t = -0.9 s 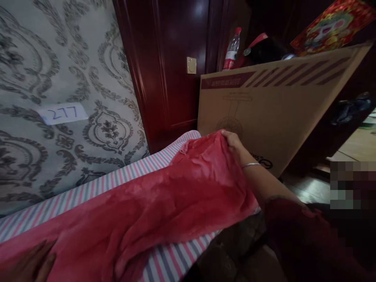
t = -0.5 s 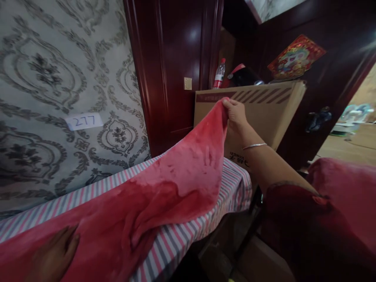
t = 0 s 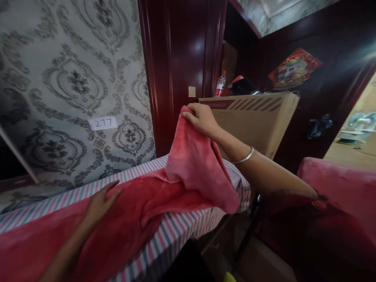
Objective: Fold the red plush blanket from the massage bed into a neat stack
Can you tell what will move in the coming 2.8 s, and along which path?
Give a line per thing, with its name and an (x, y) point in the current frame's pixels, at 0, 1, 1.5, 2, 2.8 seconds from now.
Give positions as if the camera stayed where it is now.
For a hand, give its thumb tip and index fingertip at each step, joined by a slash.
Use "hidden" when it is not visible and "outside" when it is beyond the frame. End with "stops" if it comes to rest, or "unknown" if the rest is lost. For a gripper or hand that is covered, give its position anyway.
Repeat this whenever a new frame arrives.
red plush blanket: (120, 219) (158, 207) (145, 211) (110, 242) (95, 230)
left hand: (119, 187)/(121, 181) (191, 128)/(187, 133) (165, 127)/(164, 130) (136, 180)/(132, 173) (178, 195)/(171, 197)
right hand: (184, 114)/(189, 118) (199, 174)/(202, 173) (206, 192)/(209, 193) (187, 196)/(189, 196) (190, 202)/(194, 202)

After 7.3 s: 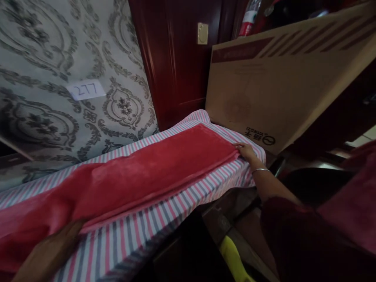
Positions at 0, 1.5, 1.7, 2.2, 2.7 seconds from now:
red plush blanket: (112, 188) (120, 188) (113, 193) (112, 196) (121, 184)

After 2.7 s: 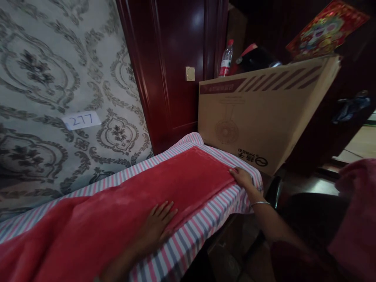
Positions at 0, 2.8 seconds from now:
red plush blanket: (109, 223) (149, 212)
left hand: (173, 231)/(178, 213) (154, 169)/(153, 169)
right hand: (230, 170)/(232, 171) (239, 164)/(243, 163)

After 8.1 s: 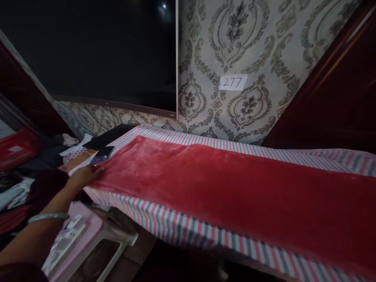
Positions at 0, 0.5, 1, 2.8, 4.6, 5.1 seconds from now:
red plush blanket: hidden (219, 187) (204, 184) (223, 179) (205, 167) (202, 165)

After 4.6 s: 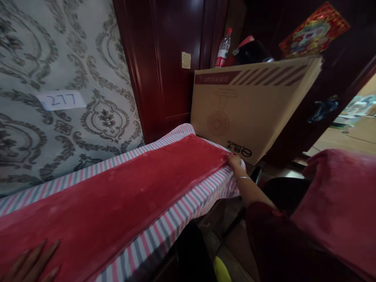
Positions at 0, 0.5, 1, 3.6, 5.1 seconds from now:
red plush blanket: (103, 211) (97, 213) (100, 205) (135, 208) hidden
right hand: (227, 153)/(229, 155) (229, 151)/(230, 153) (230, 155)/(230, 154) (191, 137)/(192, 138) unknown

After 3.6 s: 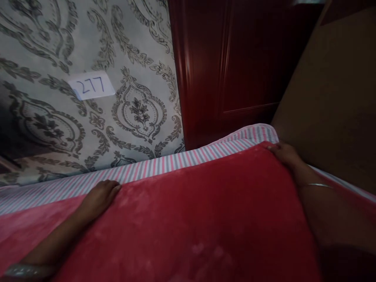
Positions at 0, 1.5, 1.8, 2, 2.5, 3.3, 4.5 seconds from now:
red plush blanket: (159, 231) hidden (170, 208) (166, 211) (156, 210) (121, 234) outside

